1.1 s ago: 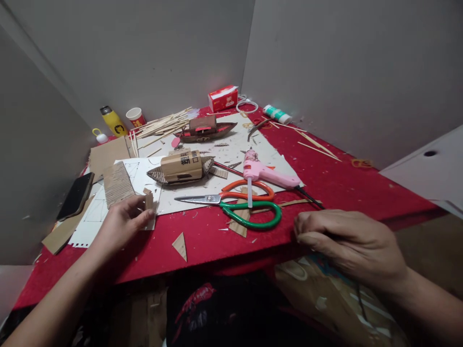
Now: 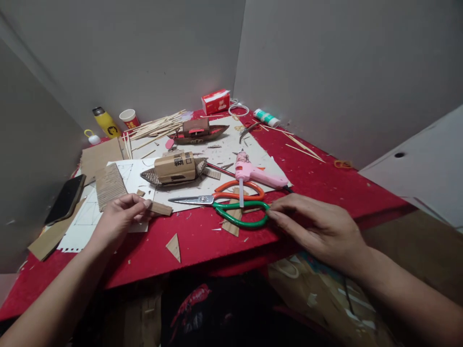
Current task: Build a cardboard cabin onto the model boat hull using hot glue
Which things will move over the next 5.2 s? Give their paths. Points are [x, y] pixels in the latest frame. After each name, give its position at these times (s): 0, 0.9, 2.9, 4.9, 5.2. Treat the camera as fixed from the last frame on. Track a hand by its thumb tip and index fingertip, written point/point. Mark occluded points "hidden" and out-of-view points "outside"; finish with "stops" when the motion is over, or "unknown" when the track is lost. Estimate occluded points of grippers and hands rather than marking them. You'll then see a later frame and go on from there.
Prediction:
small corrugated cardboard strip: [159, 208] [161, 211] [219, 202] [166, 190] [167, 187]
pink hot glue gun: [255, 173] [249, 169] [248, 179] [239, 195] [203, 194]
left hand: [153, 202]/[147, 208] [155, 205]/[152, 201] [204, 230]/[211, 215] [159, 192]/[159, 197] [162, 189]/[163, 193]
right hand: [272, 215]/[269, 215] [257, 182]/[251, 177] [219, 200]/[220, 207] [214, 212]/[222, 206] [194, 205]/[209, 199]

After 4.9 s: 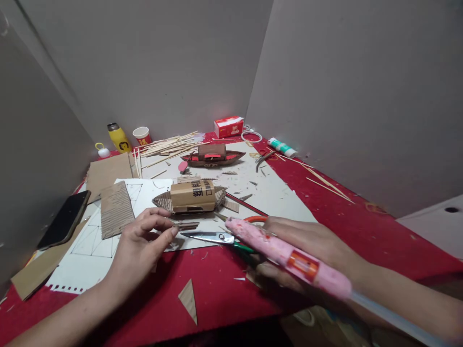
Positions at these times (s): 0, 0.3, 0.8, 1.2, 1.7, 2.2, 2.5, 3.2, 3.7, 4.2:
small corrugated cardboard strip: [184, 226] [183, 220] [187, 219] [188, 218] [190, 214] [192, 213] [190, 214] [185, 210] [224, 232] [201, 215]
pink hot glue gun: [286, 254] [236, 241] [232, 238] [228, 236] [241, 236] [255, 236] [240, 236] [303, 205] [239, 201] [239, 201]
left hand: [177, 228]/[176, 232] [179, 222]/[179, 226] [186, 219]/[186, 222] [186, 219]/[186, 222] [186, 219]/[186, 221] [186, 217]/[185, 219] [185, 217]/[185, 218] [178, 213]/[176, 216] [211, 232]/[207, 243] [167, 204]/[159, 202]
right hand: [246, 266]/[251, 254] [217, 249]/[233, 240] [212, 244]/[228, 236] [209, 241]/[227, 235] [220, 242]/[238, 234] [231, 242]/[245, 235] [219, 242]/[237, 236] [292, 211]/[299, 211] [277, 248]/[257, 239] [224, 219]/[207, 217]

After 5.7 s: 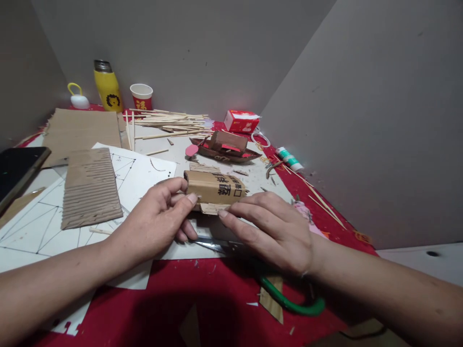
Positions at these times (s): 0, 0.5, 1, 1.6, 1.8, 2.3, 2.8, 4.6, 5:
triangular cardboard scrap: [190, 327] [190, 327] [190, 327] [190, 327] [190, 327] [190, 327] [191, 338] [121, 278] [121, 278]
short flat wooden stick: [101, 230] [101, 230] [101, 230] [101, 230] [101, 230] hidden hidden hidden [91, 235]
left hand: [203, 197]/[203, 198] [205, 195]/[205, 195] [207, 196]/[207, 196] [207, 199]/[201, 201] [205, 198]/[200, 197] [146, 216]/[132, 258] outside/[199, 312] outside [93, 256]/[101, 235]
right hand: [237, 226]/[224, 219] [234, 224]/[223, 217] [233, 225]/[222, 219] [242, 226]/[232, 219] [257, 228]/[251, 223] [356, 289]/[370, 316] outside unknown

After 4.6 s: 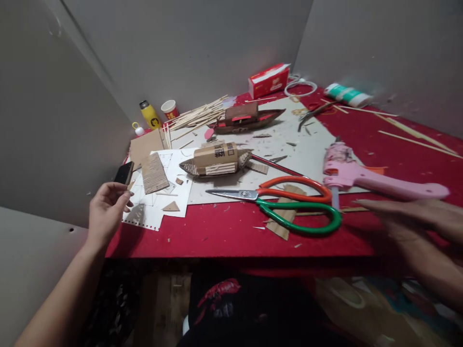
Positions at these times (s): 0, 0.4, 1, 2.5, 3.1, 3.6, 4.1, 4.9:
green and orange scissors: [268, 198] [268, 198] [268, 198] [268, 198] [268, 198] [267, 196] [260, 192] [272, 212]
short flat wooden stick: hidden [159, 195] [167, 191] [241, 229] [236, 221] [210, 197] [167, 199] [178, 193]
left hand: [133, 194]/[127, 190] [160, 199]/[162, 193] [168, 197]/[169, 197] [236, 232]/[228, 246] [232, 225]/[230, 239] [210, 202]/[209, 215] [167, 206]/[173, 207] [178, 203]/[186, 203]

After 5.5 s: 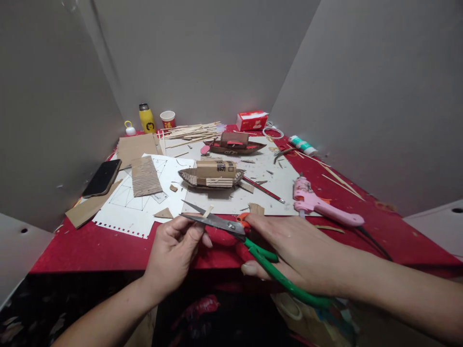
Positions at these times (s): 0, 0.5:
right hand: [239, 263]/[250, 237] [243, 243]/[254, 244]

